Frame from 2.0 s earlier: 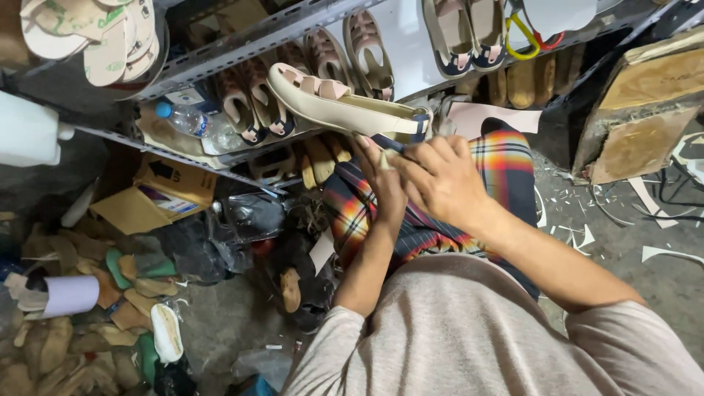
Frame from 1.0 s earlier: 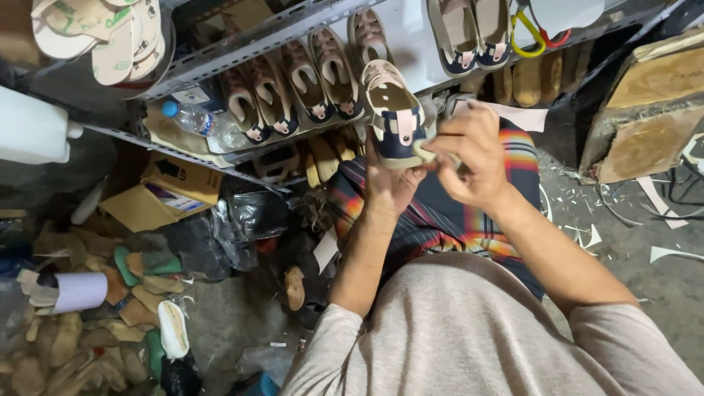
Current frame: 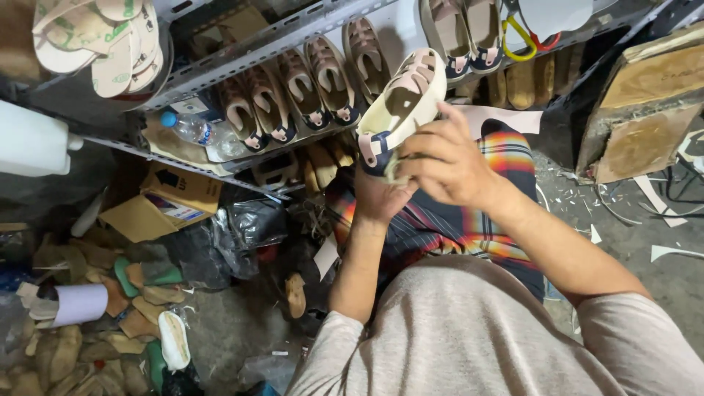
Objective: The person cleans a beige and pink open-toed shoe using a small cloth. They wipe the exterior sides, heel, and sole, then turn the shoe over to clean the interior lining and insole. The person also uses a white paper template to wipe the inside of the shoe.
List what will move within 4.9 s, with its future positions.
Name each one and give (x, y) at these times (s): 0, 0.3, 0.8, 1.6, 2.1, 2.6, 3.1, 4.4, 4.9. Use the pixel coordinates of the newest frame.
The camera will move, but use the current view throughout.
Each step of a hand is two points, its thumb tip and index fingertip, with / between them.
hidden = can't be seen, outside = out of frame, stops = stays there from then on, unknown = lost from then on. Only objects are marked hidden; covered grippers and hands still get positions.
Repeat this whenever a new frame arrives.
beige and pink shoe with navy heel: (403, 110) (397, 115) (400, 120) (413, 138) (408, 152) (413, 160) (419, 157) (393, 195) (385, 191)
small beige cloth: (395, 171) (455, 88) (454, 115) (453, 155) (478, 143) (480, 123) (465, 111) hidden hidden
left hand: (362, 138)/(404, 138) (351, 143)/(410, 146) (351, 175)/(407, 166) (382, 186)/(398, 169) (380, 198)/(386, 178) (395, 187)/(398, 165) (395, 190)/(409, 169) (335, 205)/(348, 207) (334, 212)/(331, 203)
right hand: (414, 171)/(399, 174) (471, 91)/(459, 82) (442, 128)/(434, 125) (456, 155)/(450, 149) (488, 137)/(484, 124) (485, 115)/(485, 98) (474, 97)/(465, 93) (457, 196)/(462, 190) (442, 188)/(438, 179)

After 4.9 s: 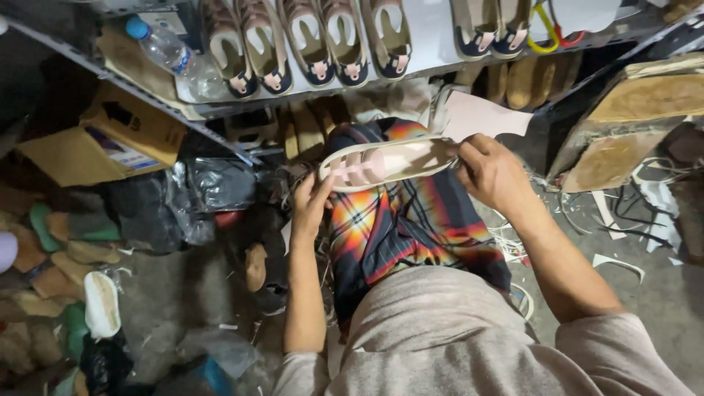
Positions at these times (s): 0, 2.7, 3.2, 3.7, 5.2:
beige and pink shoe with navy heel: (389, 163) (416, 140) (417, 141) (417, 153) (417, 153)
left hand: (331, 177)/(326, 168) (346, 155)/(347, 150) (349, 158)/(348, 150) (337, 152)/(331, 144) (346, 150)/(346, 149)

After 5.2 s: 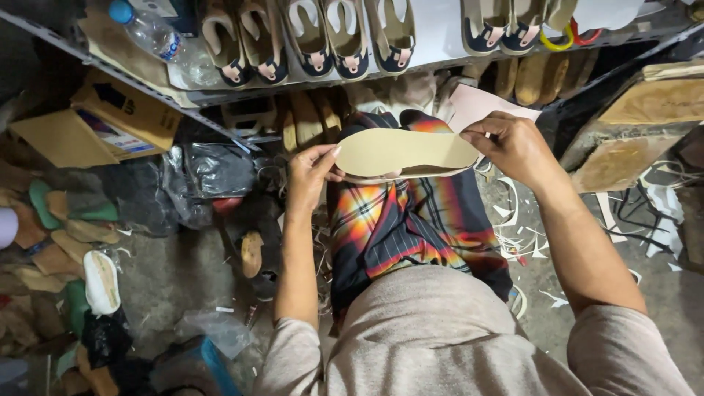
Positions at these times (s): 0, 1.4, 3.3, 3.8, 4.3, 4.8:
left hand: (337, 149)/(339, 146) (333, 149)/(335, 146) (313, 147)/(311, 132) (288, 160)/(287, 148) (300, 152)/(300, 141) (347, 158)/(348, 143)
right hand: (467, 137)/(465, 133) (399, 177)/(396, 150) unknown

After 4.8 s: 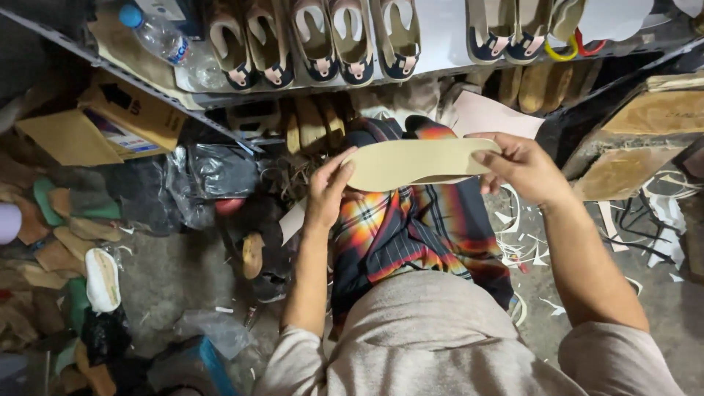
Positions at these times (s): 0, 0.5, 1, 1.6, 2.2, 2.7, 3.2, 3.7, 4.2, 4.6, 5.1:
beige and pink shoe with navy heel: (429, 179) (429, 179) (429, 179) (410, 163) (405, 163) (402, 162) (404, 161) (416, 161) (421, 201) (429, 215) (434, 228)
beige insole: (418, 162) (409, 166) (406, 163) (494, 158) (438, 157) (429, 152) (434, 154) (434, 164) (427, 183) (423, 193) (429, 205)
left hand: (348, 163)/(351, 148) (348, 162)/(349, 155) (347, 158)/(349, 150) (339, 166)/(338, 153) (348, 166)/(341, 153) (341, 167)/(340, 153) (341, 167)/(339, 154) (345, 171)/(342, 158) (383, 177)/(397, 171) (388, 187)/(387, 178) (416, 194)/(432, 211)
right hand: (482, 160)/(471, 142) (449, 158)/(449, 149) (407, 187)/(397, 159) (501, 181)/(511, 185) (422, 174)/(422, 173) (427, 177)/(434, 181) (402, 178)/(418, 182) (472, 172)/(481, 151) (468, 156)/(457, 142) (444, 218)/(451, 219) (436, 233)/(442, 238)

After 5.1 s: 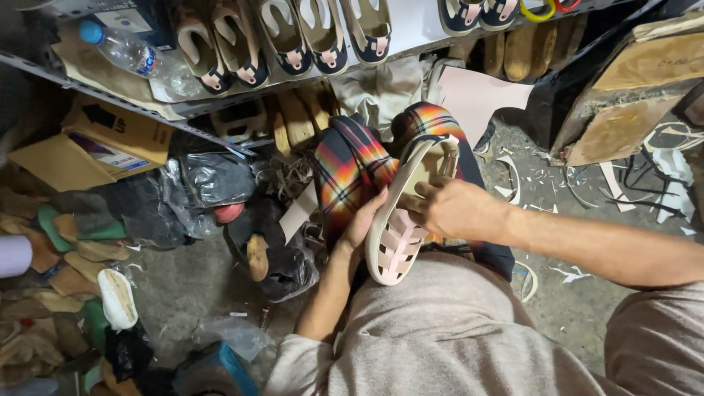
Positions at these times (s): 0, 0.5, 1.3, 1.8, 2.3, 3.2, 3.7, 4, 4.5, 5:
beige and pink shoe with navy heel: (409, 209) (410, 209) (412, 207) (413, 208) (415, 208) (415, 198) (417, 205) (410, 192) stops
left hand: (399, 177)/(418, 193) (395, 179)/(411, 191) (396, 179)/(407, 179) (404, 180)/(411, 181) (414, 175)/(435, 185) (403, 178)/(417, 175) (400, 182)/(418, 178) (390, 178)/(420, 180) (386, 167)/(402, 163) (383, 166)/(393, 161)
right hand: (425, 214)/(433, 218) (441, 210)/(449, 217) (435, 183)/(430, 164) (423, 181)/(423, 169) (430, 210)/(436, 216) (474, 157)/(462, 146) (458, 175)/(438, 157) (452, 199)/(425, 191) (424, 156)/(414, 139) (419, 156)/(412, 146)

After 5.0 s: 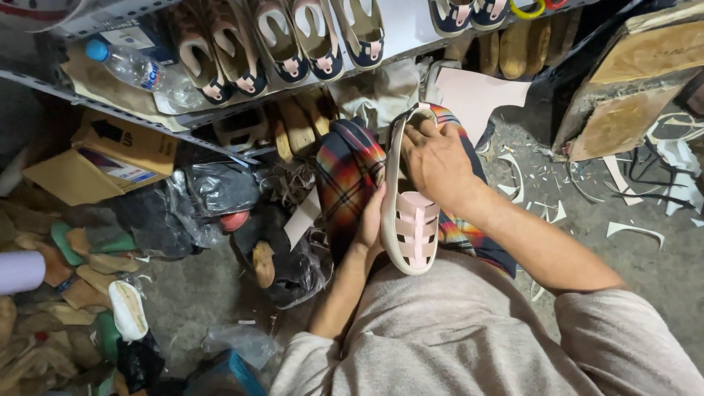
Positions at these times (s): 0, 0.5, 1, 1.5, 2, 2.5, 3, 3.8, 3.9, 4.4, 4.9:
beige and pink shoe with navy heel: (411, 189) (405, 175) (402, 172) (405, 172) (410, 142) (408, 140) (407, 139) (409, 141) (410, 144) (406, 148) (398, 147)
beige insole: (404, 176) (407, 151) (409, 150) (419, 159) (425, 136) (423, 135) (422, 134) (423, 139) (423, 142) (417, 148) (411, 146)
left hand: (379, 166)/(389, 161) (382, 151)/(412, 154) (382, 159)/(350, 147) (360, 142)/(372, 138) (349, 177)/(337, 136) (345, 175)/(337, 138) (340, 169)/(337, 136) (342, 179)/(329, 134) (345, 184)/(331, 134) (339, 183)/(330, 134) (352, 175)/(344, 136)
right hand: (414, 155)/(407, 146) (428, 183)/(413, 181) (434, 189)/(423, 186) (451, 121)/(441, 99) (472, 110)/(471, 98) (500, 105)/(474, 91) (502, 107)/(477, 93) (504, 104)/(474, 96) (510, 104)/(473, 96) (511, 106)/(470, 102) (485, 124)/(465, 118)

